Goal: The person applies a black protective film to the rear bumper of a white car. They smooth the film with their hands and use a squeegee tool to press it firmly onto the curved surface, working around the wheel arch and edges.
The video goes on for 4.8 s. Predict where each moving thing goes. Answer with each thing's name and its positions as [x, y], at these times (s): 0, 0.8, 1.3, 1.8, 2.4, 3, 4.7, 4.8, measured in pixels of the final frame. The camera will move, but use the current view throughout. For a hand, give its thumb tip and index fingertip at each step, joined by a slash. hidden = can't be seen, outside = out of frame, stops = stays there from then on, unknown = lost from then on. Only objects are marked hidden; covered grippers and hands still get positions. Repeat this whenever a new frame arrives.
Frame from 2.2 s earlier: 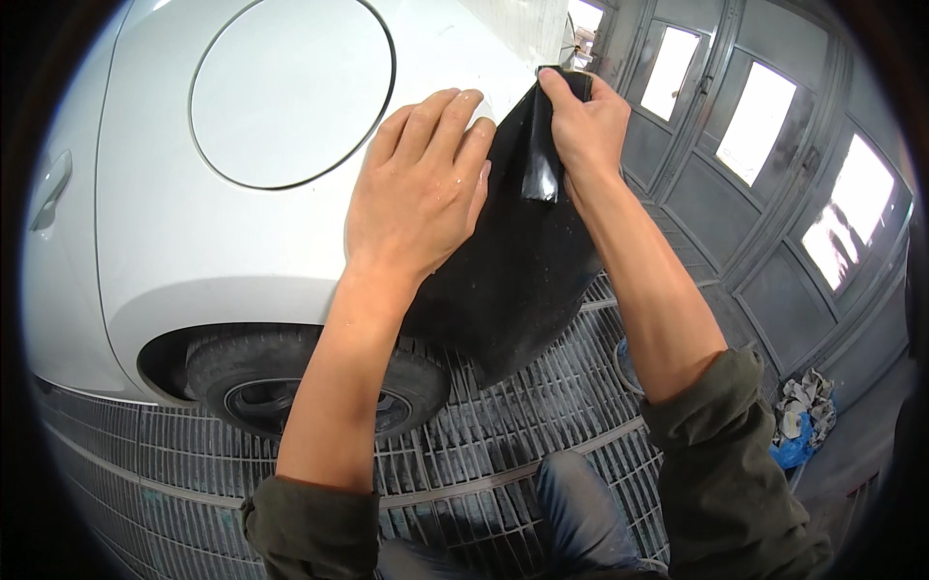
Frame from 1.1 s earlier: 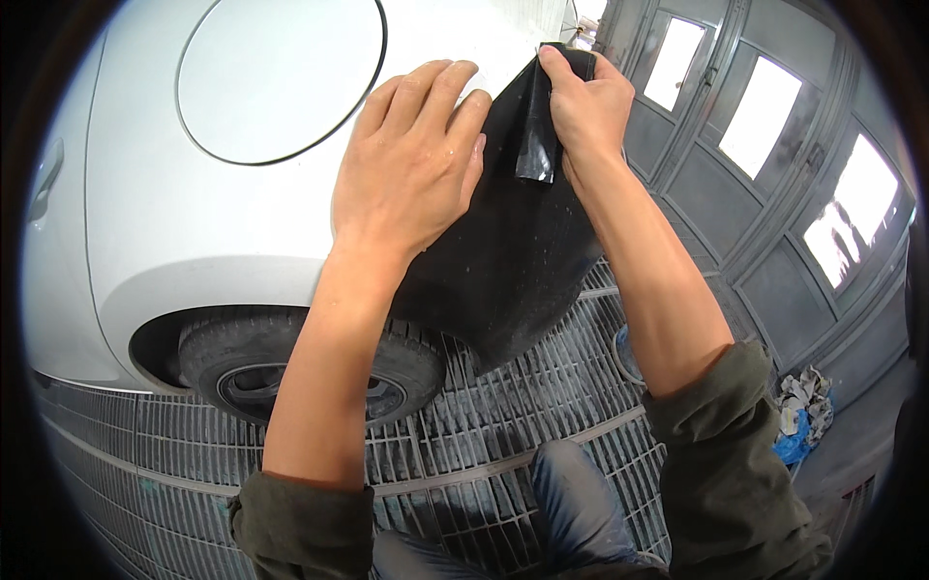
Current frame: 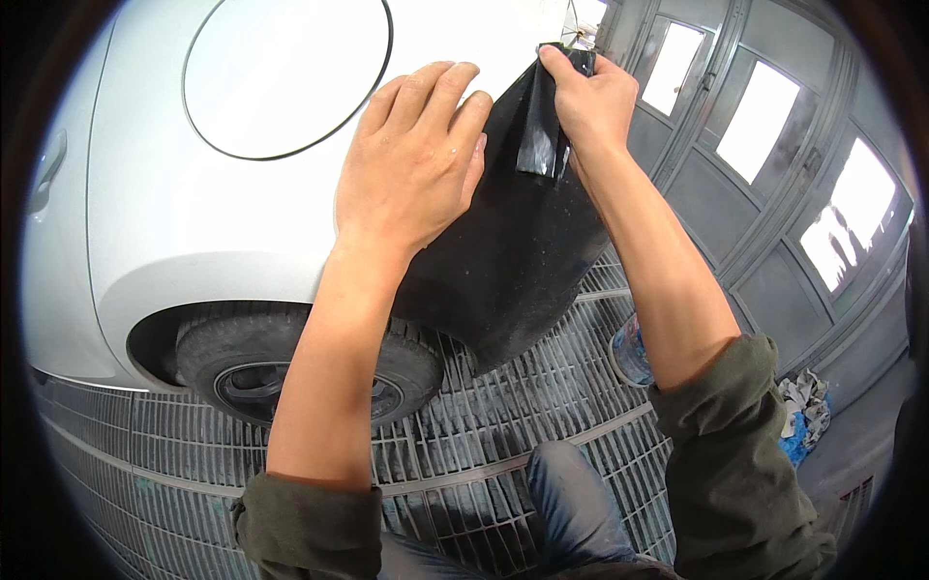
black folded sandpaper sheet: [546, 110] [546, 107] [540, 110] [538, 113] [542, 117] [558, 114] [570, 126] [566, 124]
right hand: [543, 51]/[551, 72] [544, 50]/[554, 71] [547, 51]/[552, 73] [545, 54]/[553, 77] [547, 53]/[553, 75] [560, 54]/[557, 69] [590, 77]/[588, 85] [585, 79]/[583, 85]

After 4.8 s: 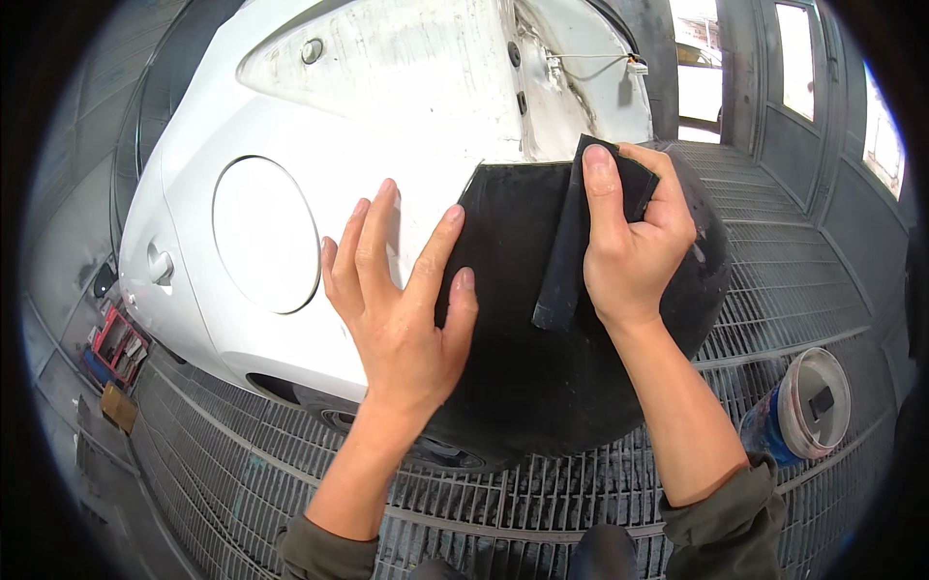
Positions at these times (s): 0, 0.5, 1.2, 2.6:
black folded sandpaper sheet: [576, 225] [577, 225] [578, 221] [593, 214]
left hand: [457, 275]/[462, 215] [466, 241]/[475, 184] [460, 237]/[469, 178] [494, 369]/[451, 311]
right hand: [588, 151]/[602, 154] [584, 155]/[601, 152] [579, 152]/[600, 150] [597, 127]/[598, 133]

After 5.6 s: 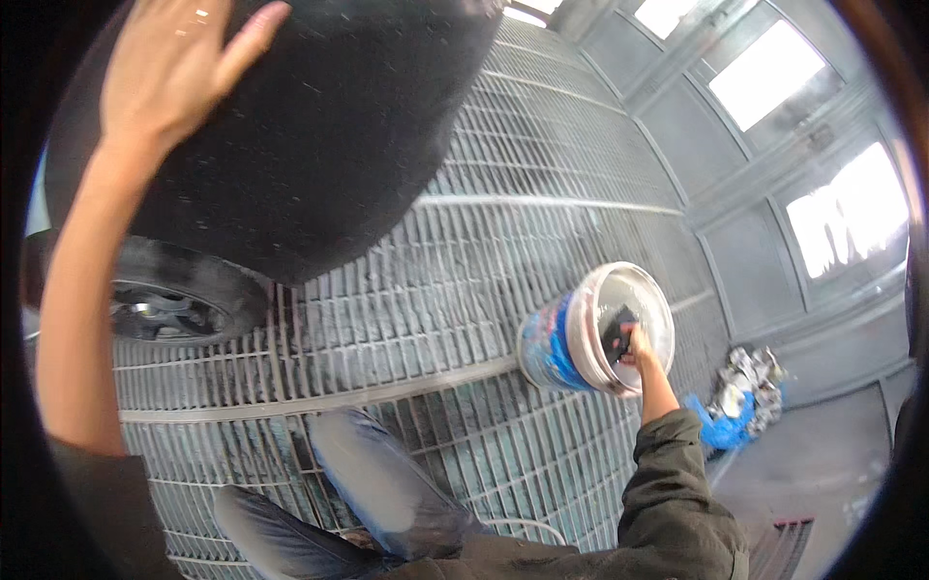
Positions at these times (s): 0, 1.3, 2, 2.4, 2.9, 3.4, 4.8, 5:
black folded sandpaper sheet: [620, 333] outside outside [398, 0] [307, 89] [225, 101] [162, 59] [191, 3]
right hand: [636, 325]/[628, 329] outside unknown

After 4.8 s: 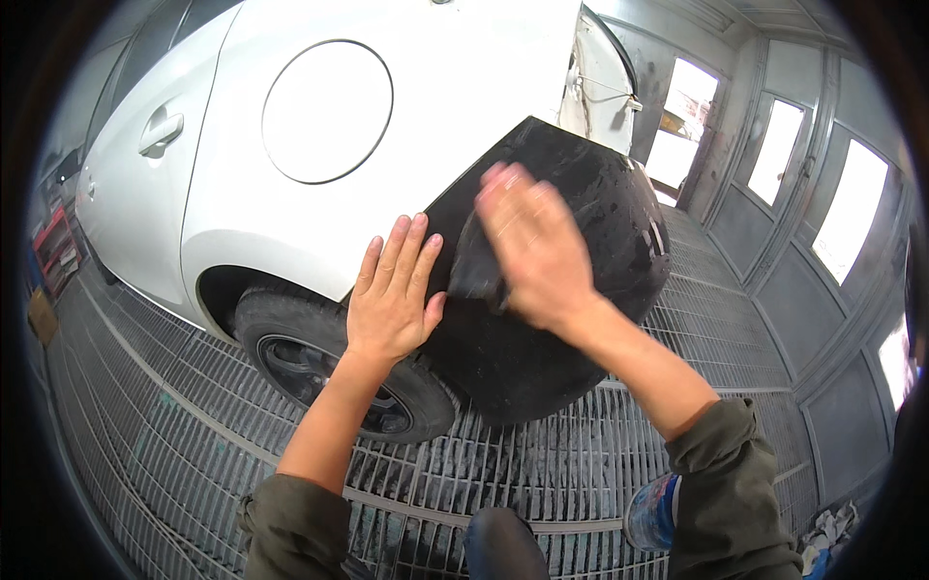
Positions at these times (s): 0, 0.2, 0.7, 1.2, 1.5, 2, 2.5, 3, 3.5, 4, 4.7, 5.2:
black folded sandpaper sheet: [482, 255] [504, 225] [491, 238] [485, 215] [469, 236] [466, 258] [521, 256] [531, 241] [468, 293] [432, 333] [451, 321] [455, 349]
right hand: [523, 240]/[499, 182] [519, 238]/[493, 177] [519, 230]/[507, 169] [514, 223]/[511, 149] [490, 249]/[480, 180] [484, 267]/[463, 203] [537, 249]/[484, 204] [558, 246]/[475, 210] [495, 294]/[417, 269] [452, 332]/[386, 306] [466, 323]/[396, 295] [479, 349]/[414, 325]

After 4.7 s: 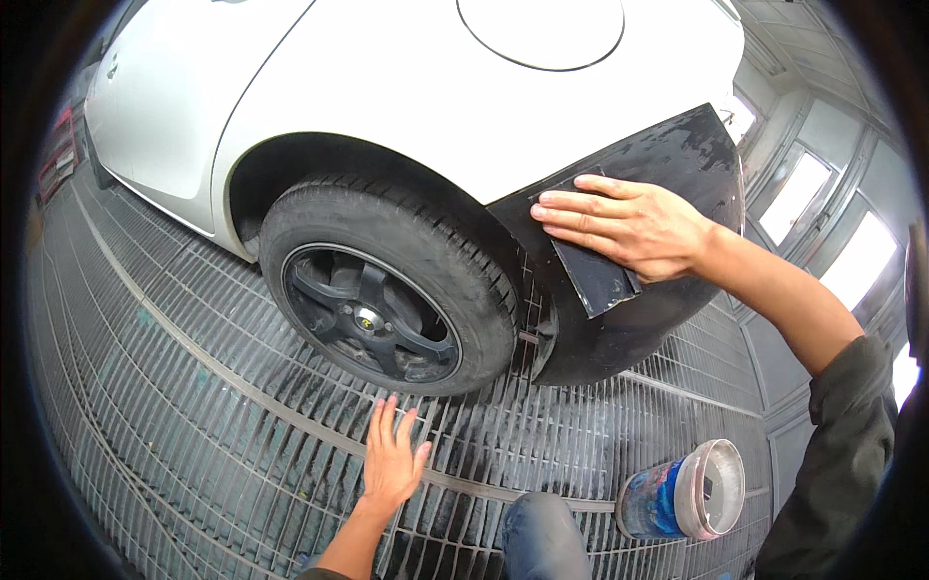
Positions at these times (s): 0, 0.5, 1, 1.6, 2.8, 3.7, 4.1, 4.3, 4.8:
black folded sandpaper sheet: [592, 258] [565, 292] [523, 261] [636, 316] [632, 323] [630, 316] [630, 316] [633, 316] [583, 298]
left hand: [427, 446]/[411, 412] [422, 445]/[407, 412] [437, 440]/[425, 409] [446, 376]/[442, 370] [496, 227]/[510, 189] [474, 220]/[453, 213] [512, 253]/[508, 250] [545, 304]/[540, 301] [506, 389]/[505, 383]
right hand: [602, 263]/[537, 217] [583, 297]/[531, 257] [543, 270]/[492, 223] [638, 321]/[600, 295] [630, 308]/[613, 298] [636, 308]/[610, 287] [636, 310]/[611, 287] [639, 310]/[612, 285] [590, 294]/[543, 254]

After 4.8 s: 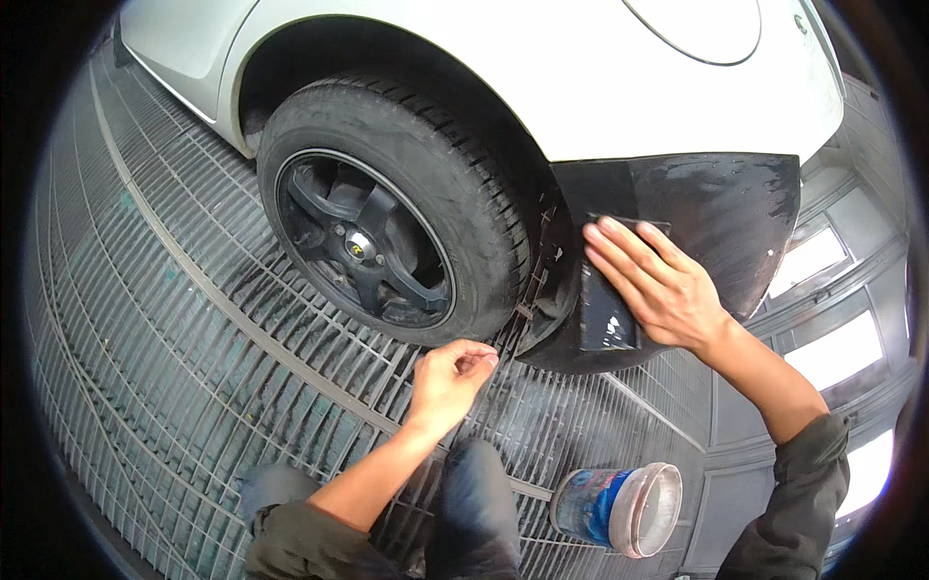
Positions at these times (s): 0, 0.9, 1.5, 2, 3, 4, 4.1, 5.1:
black folded sandpaper sheet: [611, 293] [558, 243] [497, 251] [420, 308] [536, 360] [628, 194] stops
left hand: [491, 359]/[491, 352] [427, 351]/[430, 342] [408, 358]/[407, 348] [405, 364]/[384, 314] [491, 357]/[492, 348] [476, 324]/[470, 313] stops
right hand: [619, 291]/[585, 231] [584, 243]/[545, 182] [516, 256]/[496, 195] [400, 326]/[404, 313] [540, 387]/[514, 341] [653, 208]/[610, 166] [656, 208]/[612, 168] [644, 205]/[609, 169]

